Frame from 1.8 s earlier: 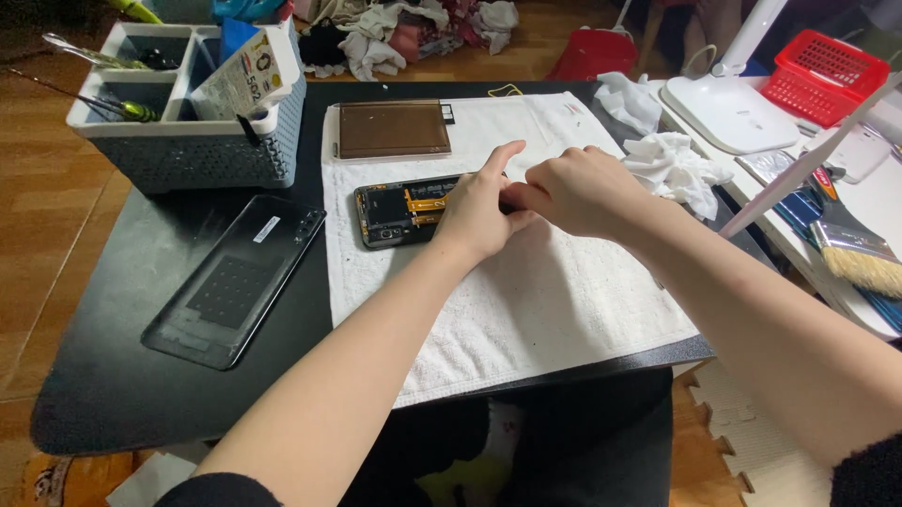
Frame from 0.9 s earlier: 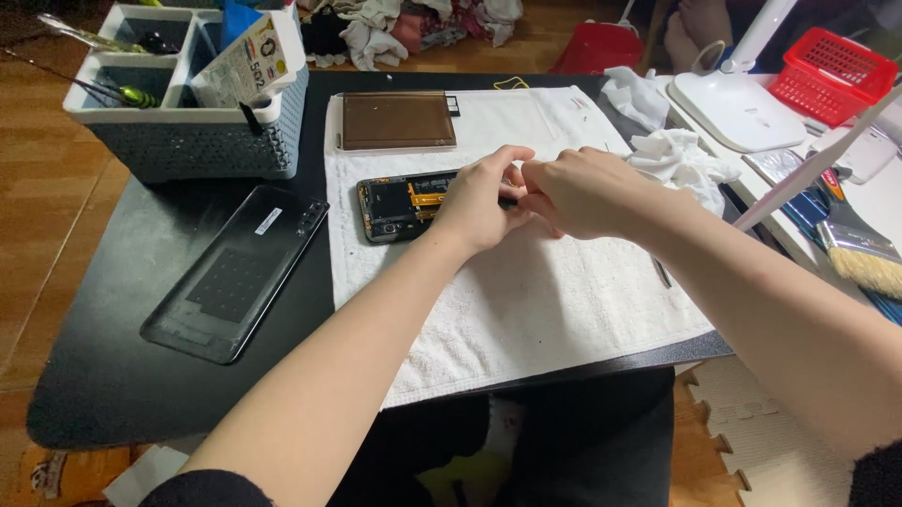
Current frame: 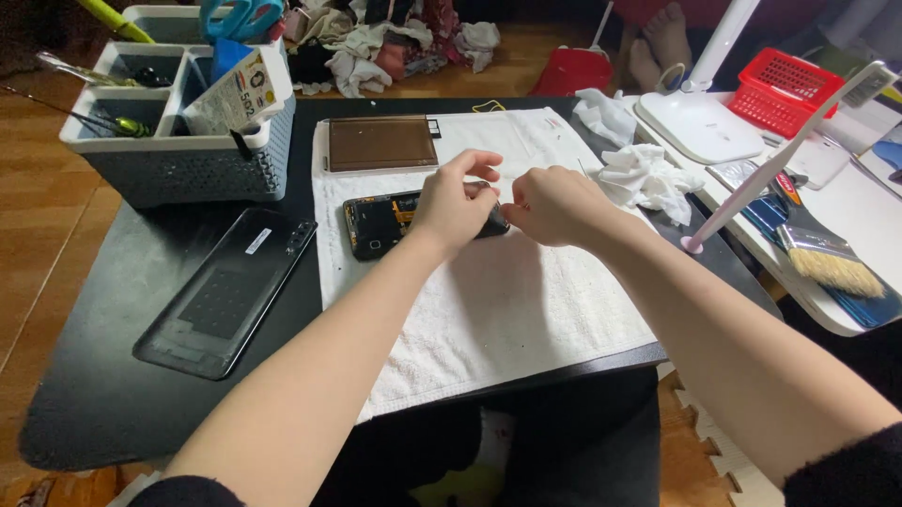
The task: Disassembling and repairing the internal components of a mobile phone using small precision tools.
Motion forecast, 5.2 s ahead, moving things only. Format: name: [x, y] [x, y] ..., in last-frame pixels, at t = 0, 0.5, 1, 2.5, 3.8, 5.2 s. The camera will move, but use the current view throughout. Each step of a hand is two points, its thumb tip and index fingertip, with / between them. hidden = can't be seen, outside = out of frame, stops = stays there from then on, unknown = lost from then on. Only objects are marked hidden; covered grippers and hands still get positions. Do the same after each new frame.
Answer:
small silver precision screwdriver: [506, 211] [536, 202] [538, 204] [539, 205] [494, 146] [432, 131]
left hand: [492, 196]/[501, 165] [414, 165]/[419, 160] [414, 164]/[418, 162] [419, 146]/[421, 144] [450, 142]/[440, 141] [407, 136]/[399, 139]
right hand: [509, 208]/[524, 216] [516, 195]/[519, 213] [519, 196]/[518, 212] [518, 198]/[517, 211] [484, 131]/[478, 141] [413, 120]/[408, 133]

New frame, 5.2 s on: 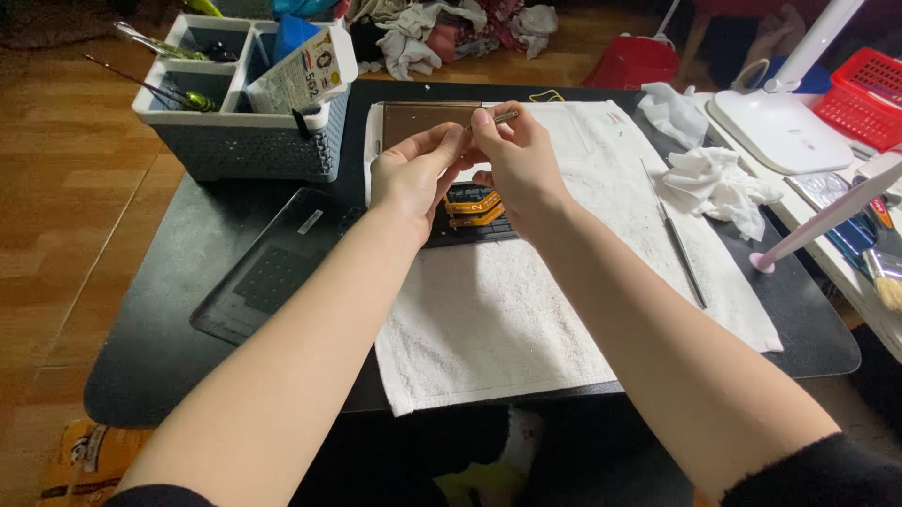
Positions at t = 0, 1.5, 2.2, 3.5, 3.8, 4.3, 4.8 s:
small silver precision screwdriver: [495, 120] [465, 147] [539, 169] [542, 174] [542, 175] [511, 145] [473, 156]
left hand: [469, 124]/[459, 126] [416, 179]/[419, 163] [435, 187]/[441, 203] [458, 189]/[460, 186] [454, 198]/[459, 176] [443, 174]/[446, 177] [432, 175]/[434, 178]
right hand: [477, 107]/[469, 121] [450, 154]/[455, 158] [517, 163]/[519, 172] [520, 172]/[522, 181] [518, 174]/[522, 183] [491, 142]/[491, 151] [456, 150]/[456, 159]

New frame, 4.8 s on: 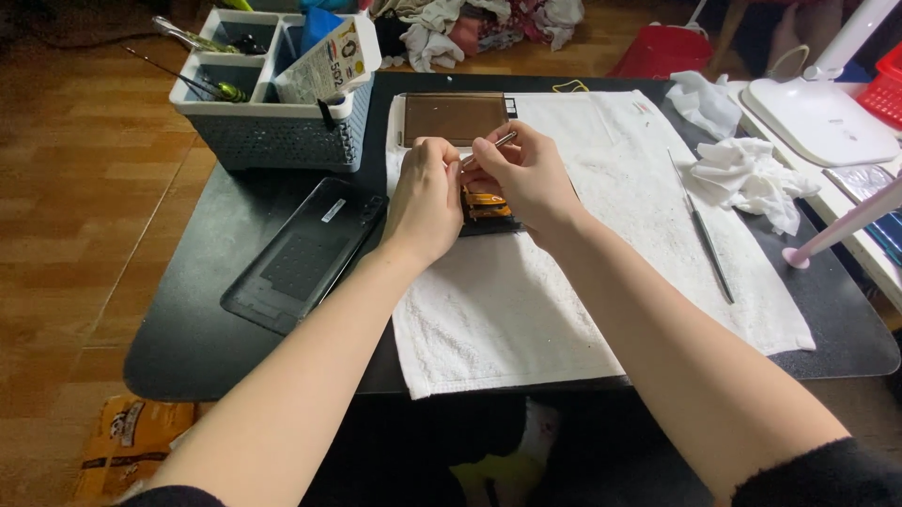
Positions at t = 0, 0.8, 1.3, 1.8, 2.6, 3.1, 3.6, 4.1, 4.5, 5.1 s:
small silver precision screwdriver: [492, 146] [490, 144] [489, 143] [490, 141] [463, 142] [459, 145] [464, 147] [465, 146] [461, 168] hidden
left hand: [451, 166]/[453, 169] [448, 171]/[450, 172] [451, 166]/[449, 167] [427, 177]/[436, 155] [429, 187]/[437, 148] [427, 187]/[437, 149] [430, 187]/[439, 151] [432, 189]/[440, 153] [462, 178]/[441, 132] [453, 174]/[435, 135]
right hand: [476, 141]/[475, 150] [468, 138]/[468, 147] [472, 136]/[470, 143] [471, 147]/[474, 151] [449, 155]/[453, 153] [446, 162]/[454, 157] [450, 159]/[456, 160] [444, 158]/[470, 168] [434, 126]/[471, 167] [444, 157]/[459, 166]

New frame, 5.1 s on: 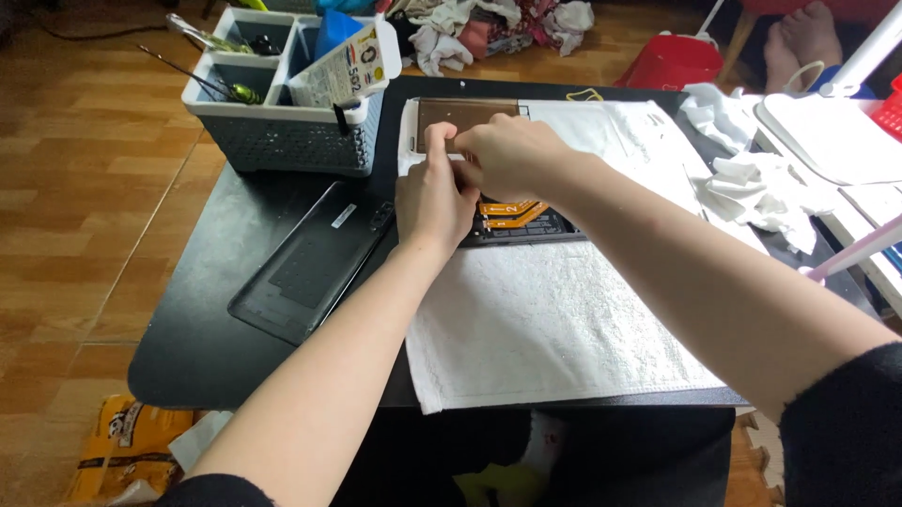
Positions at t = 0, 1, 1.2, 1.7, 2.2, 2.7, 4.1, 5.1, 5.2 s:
opened phone with orange flex cables: [503, 217] [507, 214] [506, 217] [508, 215] [507, 215] [506, 215] [505, 216] [558, 221] [577, 212]
left hand: [469, 179]/[451, 140] [470, 170]/[455, 142] [470, 173]/[453, 142] [471, 172]/[458, 142] [474, 178]/[458, 147] [471, 177]/[458, 151] [470, 171]/[459, 163] [520, 260]/[505, 156] [543, 250]/[526, 152]
right hand: [461, 162]/[475, 171] [469, 168]/[472, 162] [466, 170]/[481, 181] [477, 166]/[481, 163] [473, 174]/[475, 171] [477, 170]/[473, 169] [467, 180]/[474, 178] [609, 154]/[602, 161] [603, 160]/[600, 165]

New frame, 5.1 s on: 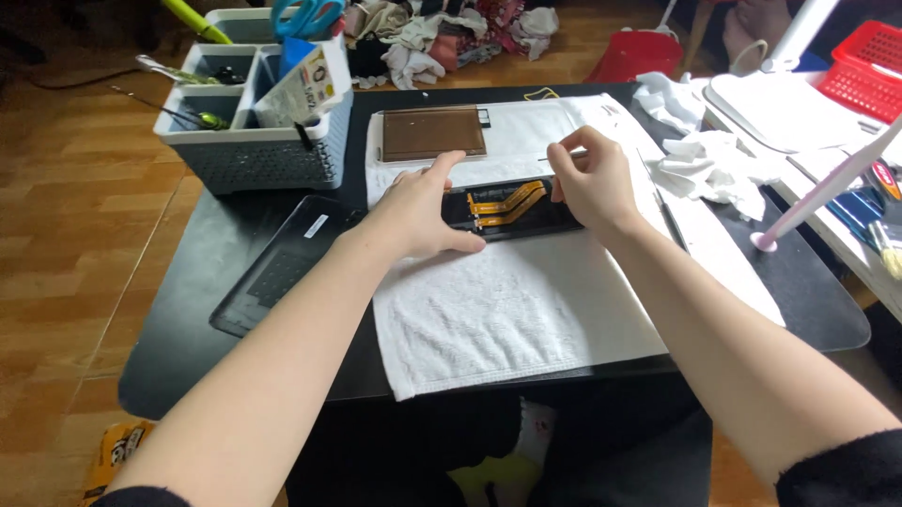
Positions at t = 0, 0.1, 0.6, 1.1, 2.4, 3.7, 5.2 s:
opened phone with orange flex cables: [498, 210] [518, 200] [532, 191] stops
small silver precision screwdriver: [575, 155] [571, 161] [558, 167] [555, 174] [521, 139] [498, 166] [497, 164]
left hand: [479, 253]/[458, 157] [500, 242]/[478, 153] [455, 152]/[461, 149] [456, 149]/[463, 152] [472, 183]/[474, 182] [466, 181]/[463, 175] [461, 176]/[468, 173]
right hand: [554, 147]/[551, 154] [549, 153]/[549, 159] [536, 166]/[534, 173] [536, 175]/[533, 179] [511, 130]/[499, 148] [494, 167]/[489, 144] [482, 162]/[483, 145]

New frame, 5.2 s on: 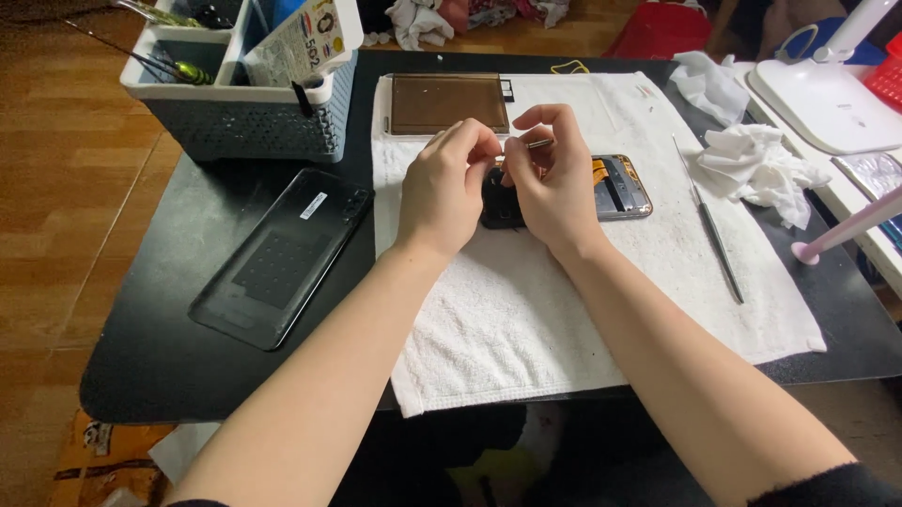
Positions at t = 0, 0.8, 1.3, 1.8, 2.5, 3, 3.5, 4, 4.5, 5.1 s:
small silver precision screwdriver: [530, 146] [541, 159] [537, 155] [534, 154] [528, 150] [528, 150] [526, 141] [513, 129] [508, 122] [500, 124]
left hand: [486, 158]/[496, 155] [504, 174]/[505, 168] [503, 172]/[506, 160] [492, 164]/[500, 152] [494, 164]/[498, 152] [495, 162]/[499, 150] [483, 158]/[483, 154] [479, 155]/[470, 145] [489, 144]/[467, 137] [462, 169]/[461, 142]
right hand: [512, 143]/[516, 123] [530, 158]/[533, 122] [531, 164]/[533, 128] [518, 152]/[521, 125] [519, 153]/[514, 122] [521, 151]/[523, 123] [513, 136]/[533, 108] [490, 121]/[488, 144] [490, 112]/[484, 135] [483, 135]/[482, 142]

